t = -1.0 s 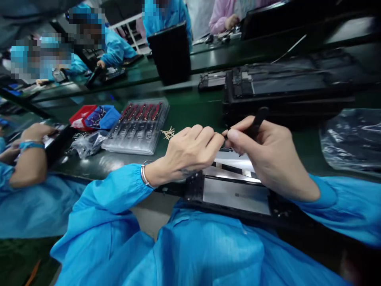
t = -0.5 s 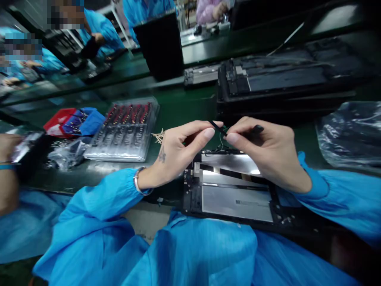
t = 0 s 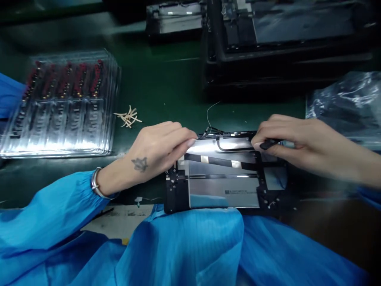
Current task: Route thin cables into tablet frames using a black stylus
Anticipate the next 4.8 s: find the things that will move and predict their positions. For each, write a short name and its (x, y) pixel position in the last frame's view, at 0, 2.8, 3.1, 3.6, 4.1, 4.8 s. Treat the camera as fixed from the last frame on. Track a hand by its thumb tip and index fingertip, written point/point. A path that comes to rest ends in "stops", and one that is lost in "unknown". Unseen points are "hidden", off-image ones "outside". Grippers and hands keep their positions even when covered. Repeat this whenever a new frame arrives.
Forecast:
black stylus-like tweezers: (271, 144) (266, 132) (266, 135) (266, 136) (271, 133) (266, 136)
thin black flex cable: (229, 148) (233, 137) (233, 142) (234, 141) (236, 141) (237, 138)
left hand: (194, 141)/(195, 140) (165, 162)/(179, 152) (215, 136)/(222, 132) (209, 144)/(217, 143) (212, 152)/(215, 144) (211, 148)/(225, 140)
right hand: (258, 143)/(254, 151) (253, 136)/(250, 131) (254, 137)/(247, 138) (252, 141)/(247, 141) (252, 139)/(253, 140) (252, 139)/(255, 142)

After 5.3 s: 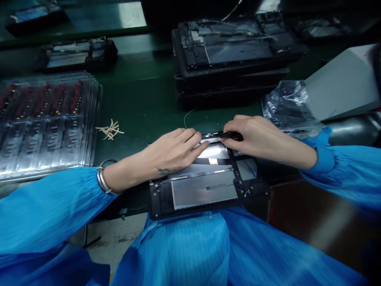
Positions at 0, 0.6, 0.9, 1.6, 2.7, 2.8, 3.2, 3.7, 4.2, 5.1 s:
open black tablet frame: (205, 176) (201, 177) (204, 172) hidden (213, 152) (214, 151) (221, 152) (187, 161) (205, 151) (140, 171)
black stylus-like tweezers: (231, 136) (254, 210) (272, 206) (363, 189) hidden hidden hidden (302, 238) (223, 158) (230, 187)
left hand: (196, 149)/(208, 140) (206, 134)/(202, 139) (209, 133)/(205, 134) (174, 124)/(170, 125) (170, 117)/(158, 146) (172, 118)/(158, 146) (174, 119)/(158, 147) (176, 107)/(167, 96) (143, 131)/(148, 131) (71, 178)/(64, 143)
right hand: (224, 138)/(227, 140) (269, 217)/(194, 183) unknown

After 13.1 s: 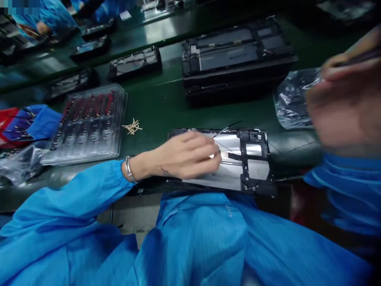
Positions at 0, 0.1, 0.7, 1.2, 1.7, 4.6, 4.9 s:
black stylus-like tweezers: hidden hidden (245, 104) (238, 114) (235, 114) hidden (187, 106)
thin black flex cable: hidden hidden hidden (210, 132) (208, 132) hidden (176, 112)
left hand: (210, 156)/(214, 154) (211, 166)/(216, 162) (195, 135)/(199, 129) (193, 140)/(195, 133) (194, 139)/(195, 134) (127, 116)/(148, 116) (181, 158)/(190, 153)

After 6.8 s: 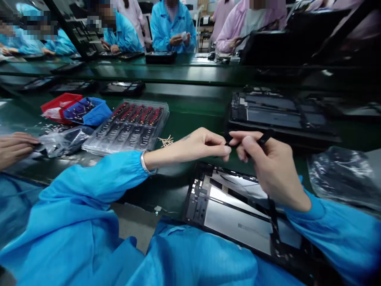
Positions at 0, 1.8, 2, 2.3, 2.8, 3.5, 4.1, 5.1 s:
black stylus-like tweezers: (262, 141) hidden (257, 164) (268, 158) (260, 159) (293, 186) (288, 190) (289, 187)
thin black flex cable: (229, 141) hidden (216, 179) (231, 163) (226, 149) (250, 180) (253, 184) (255, 184)
left hand: (241, 154)/(226, 164) (152, 221)/(157, 215) (172, 204)/(174, 195) (227, 161)/(211, 170) (229, 152)/(226, 154) (230, 170)/(232, 170) (231, 185)/(233, 181) (233, 185)/(237, 182)

